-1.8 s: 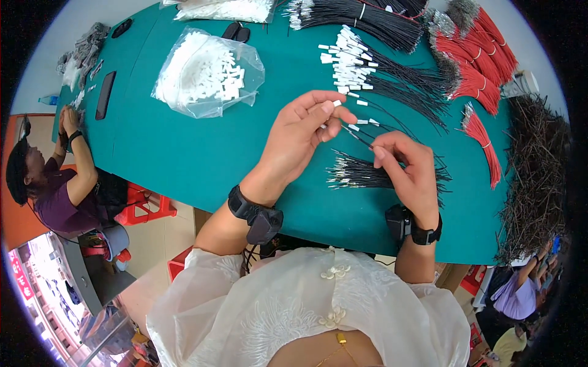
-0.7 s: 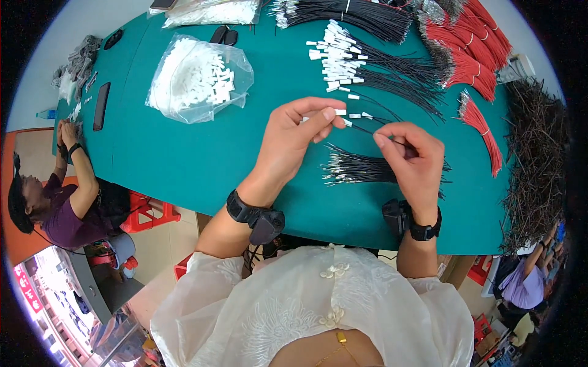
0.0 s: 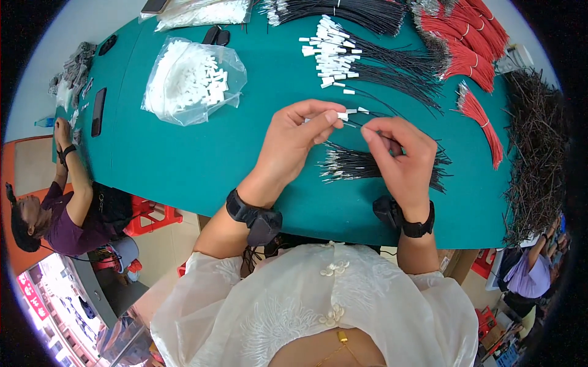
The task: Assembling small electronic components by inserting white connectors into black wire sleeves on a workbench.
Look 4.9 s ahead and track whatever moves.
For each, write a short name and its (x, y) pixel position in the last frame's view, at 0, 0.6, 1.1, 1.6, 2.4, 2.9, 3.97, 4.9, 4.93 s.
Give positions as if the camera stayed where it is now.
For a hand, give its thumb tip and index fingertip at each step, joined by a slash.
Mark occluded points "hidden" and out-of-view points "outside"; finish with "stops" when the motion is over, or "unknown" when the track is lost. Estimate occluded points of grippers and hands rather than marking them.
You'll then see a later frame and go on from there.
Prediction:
white plastic connector: (342, 116) (344, 119) (343, 119) (347, 126) (351, 130) (343, 123) (343, 118) stops
white plastic connector: hidden hidden hidden hidden hidden hidden (315, 105) (335, 111) (335, 111)
left hand: (333, 113)/(342, 108) (336, 116)/(344, 110) (336, 117)/(344, 112) (340, 123)/(346, 118) (344, 128)/(349, 124) (336, 121)/(340, 113) (310, 96)/(325, 96) (336, 114)/(347, 109) (336, 114)/(347, 109)
right hand: (368, 131)/(370, 128) (373, 129)/(376, 128) (369, 133)/(375, 132) (369, 133)/(374, 130) (366, 135)/(369, 132) (374, 134)/(377, 128) (375, 135)/(376, 132) (377, 129)/(380, 122) (377, 129)/(380, 122)

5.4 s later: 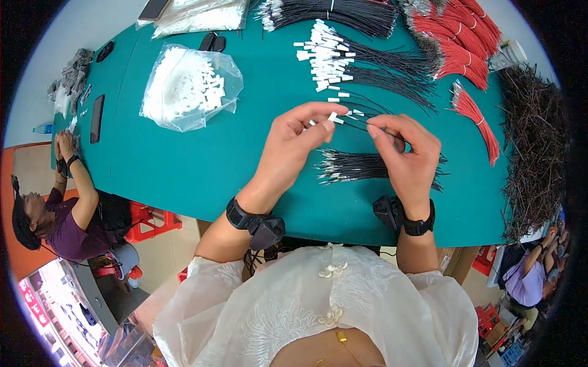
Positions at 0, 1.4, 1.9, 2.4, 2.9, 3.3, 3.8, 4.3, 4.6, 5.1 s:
white plastic connector: (333, 117) (337, 123) (339, 125) (341, 127) (338, 128) (339, 128) (338, 124) stops
thin black wire: (386, 133) (383, 137) (384, 139) (383, 140) (377, 143) (377, 144) (379, 138) (363, 130) (363, 130) hidden
thin black wire: hidden hidden hidden hidden hidden hidden hidden hidden (367, 155) (382, 138)
left hand: (333, 123)/(343, 108) (328, 114)/(334, 119) (331, 117)/(335, 122) (334, 120)/(335, 125) (334, 120)/(336, 125) (334, 119)/(339, 126) (328, 116)/(335, 120) (308, 101)/(319, 92) (303, 100)/(318, 92) (316, 104)/(324, 90)
right hand: (372, 128)/(374, 121) (369, 134)/(371, 128) (368, 135)/(370, 129) (364, 135)/(366, 131) (360, 136)/(362, 132) (357, 134)/(360, 132) (371, 134)/(374, 129) (360, 157)/(359, 148) (358, 158)/(357, 152) (369, 140)/(370, 136)

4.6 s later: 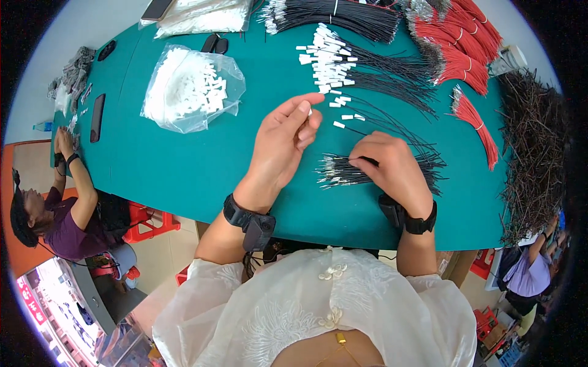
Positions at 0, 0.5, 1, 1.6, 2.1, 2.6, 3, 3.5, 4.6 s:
white plastic connector: (310, 111) (322, 110) (339, 123) (336, 122) (332, 126) (339, 126) (336, 124) (342, 126) (347, 134)
thin black wire: (367, 160) (383, 143) (386, 142) (385, 140) (386, 141) (386, 143) stops
left hand: (306, 104)/(320, 96) (318, 108)/(327, 95) (333, 123)/(345, 115) (332, 122)/(342, 116) (326, 117)/(329, 114) (330, 124)/(330, 121) (329, 122)/(332, 116) (334, 128)/(336, 117) (341, 134)/(341, 127)
right hand: (358, 163)/(358, 156) (370, 145)/(371, 141) (373, 139)/(373, 130) (372, 138)/(375, 133) (373, 137)/(375, 135) (372, 137)/(374, 136) (372, 137)/(375, 136) (372, 138)/(376, 137) (367, 140)/(370, 138)

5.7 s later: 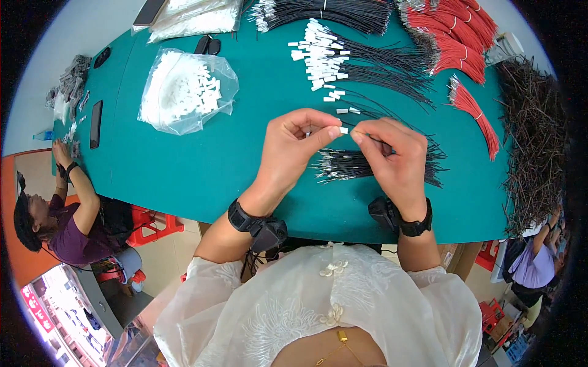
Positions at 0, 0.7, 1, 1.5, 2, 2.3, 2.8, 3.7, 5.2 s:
white plastic connector: (344, 130) (334, 120) (334, 120) (334, 120) hidden hidden hidden hidden hidden
white plastic connector: (308, 135) (285, 119) (290, 122) (302, 117) (314, 111) (326, 112) (334, 119) (339, 127) (343, 130)
thin black wire: (380, 141) (360, 128) (360, 128) hidden hidden hidden hidden hidden hidden
thin black wire: hidden hidden (367, 157) (383, 136) (396, 133) (391, 132) (388, 133) (384, 138) (380, 140)
left hand: (337, 130)/(336, 121) (276, 94)/(287, 87) (285, 97)/(294, 88) (302, 108)/(317, 105) (313, 108)/(323, 101) (318, 114)/(329, 106) (326, 119)/(335, 114) (332, 125)/(339, 120) (336, 131)/(341, 124)
right hand: (359, 136)/(361, 133) (357, 159)/(355, 151) (356, 159)/(355, 153) (367, 135)/(368, 137) (377, 125)/(382, 123) (373, 128)/(372, 122) (371, 128)/(370, 123) (364, 134)/(366, 132) (359, 134)/(360, 131)

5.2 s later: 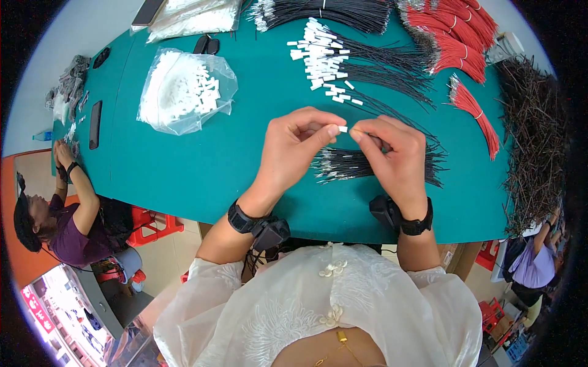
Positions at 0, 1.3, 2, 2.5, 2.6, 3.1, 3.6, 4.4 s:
white plastic connector: (343, 129) (339, 105) hidden hidden hidden hidden hidden hidden
thin black wire: (380, 139) (380, 117) hidden hidden hidden hidden hidden hidden
bundle of black wires with metal tips: (363, 163) (369, 164) (385, 166) (376, 163) (377, 164) (371, 161) (366, 162) (363, 158)
left hand: (336, 130)/(341, 123) (314, 162)/(307, 142) (339, 174)/(347, 151) (340, 168)/(341, 152) (344, 164)/(343, 149) (343, 153)/(339, 146) (340, 153)/(341, 144) (335, 138)/(336, 127)
right hand: (359, 133)/(360, 130) (377, 172)/(374, 150) (384, 96)/(384, 92) (381, 156)/(381, 142) (378, 163)/(378, 151) (376, 155)/(377, 148) (375, 152)/(376, 146) (371, 144)/(371, 137)

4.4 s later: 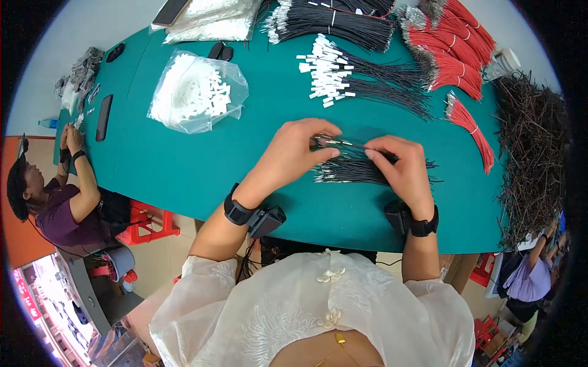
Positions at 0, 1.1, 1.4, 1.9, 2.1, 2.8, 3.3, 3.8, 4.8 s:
clear bag of white connectors: (198, 92) (198, 92) (198, 92) (198, 92) (191, 88) (187, 97) (171, 95) stops
left hand: (336, 146)/(337, 137) (332, 143)/(334, 136) (332, 142)/(333, 137) (291, 116)/(288, 108) (226, 96)/(219, 92) (171, 116)/(170, 109) (218, 112)/(218, 108) (201, 88)/(198, 87) (187, 71)/(194, 70)

